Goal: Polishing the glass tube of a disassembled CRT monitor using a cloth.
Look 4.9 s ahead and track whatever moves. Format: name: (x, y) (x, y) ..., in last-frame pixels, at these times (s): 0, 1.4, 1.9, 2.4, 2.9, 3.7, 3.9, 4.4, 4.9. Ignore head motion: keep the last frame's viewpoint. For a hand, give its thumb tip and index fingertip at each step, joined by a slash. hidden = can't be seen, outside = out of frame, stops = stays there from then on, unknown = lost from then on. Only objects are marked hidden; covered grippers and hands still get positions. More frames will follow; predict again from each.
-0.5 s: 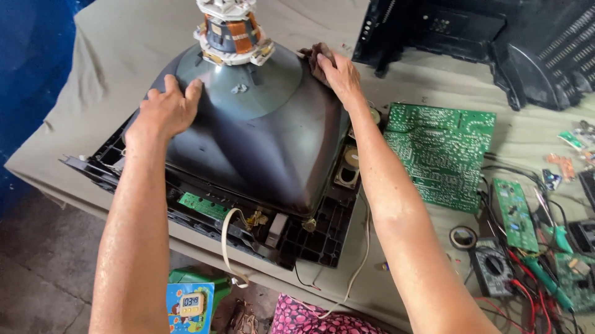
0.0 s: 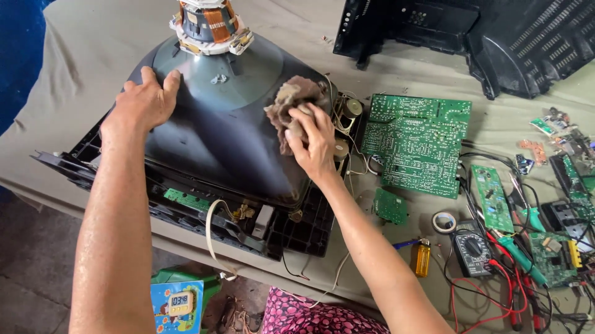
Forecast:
brown cleaning cloth: (295, 107) (297, 99) (246, 125) (306, 113) (231, 135) (275, 115) (273, 62) (279, 128) (278, 54)
left hand: (176, 71)/(151, 86) (174, 77)/(148, 68) (174, 71)/(143, 69) (177, 72)/(148, 80) (171, 75)/(140, 74) (170, 77)/(140, 71) (172, 71)/(145, 73) (170, 74)/(140, 73) (168, 73)/(139, 69)
right hand: (288, 130)/(291, 114) (289, 114)/(294, 98) (234, 165)/(229, 142) (298, 130)/(304, 113) (214, 179)/(218, 153) (271, 134)/(270, 124) (260, 69)/(268, 51) (273, 155)/(275, 138) (273, 60)/(281, 45)

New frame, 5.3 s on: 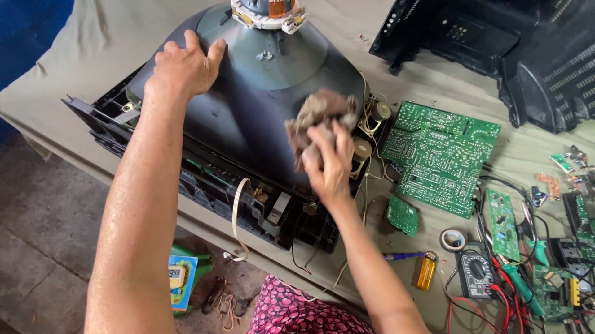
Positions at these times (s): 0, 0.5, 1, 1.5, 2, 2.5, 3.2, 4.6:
brown cleaning cloth: (320, 121) (258, 90) (267, 91) (226, 62) (229, 55) (227, 54) (200, 42) (205, 54)
left hand: (221, 42)/(189, 39) (228, 66)/(211, 46) (261, 133)/(281, 70) (257, 104)/(227, 77) (235, 95)/(262, 44) (236, 86)/(247, 26) (199, 46)/(211, 23) (210, 62)/(210, 43)
right hand: (309, 149)/(311, 131) (247, 121)/(261, 78) (321, 106)/(301, 72) (308, 109)/(301, 83) (306, 106)/(298, 83) (300, 106)/(296, 88) (296, 104)/(294, 89) (306, 102)/(301, 89)

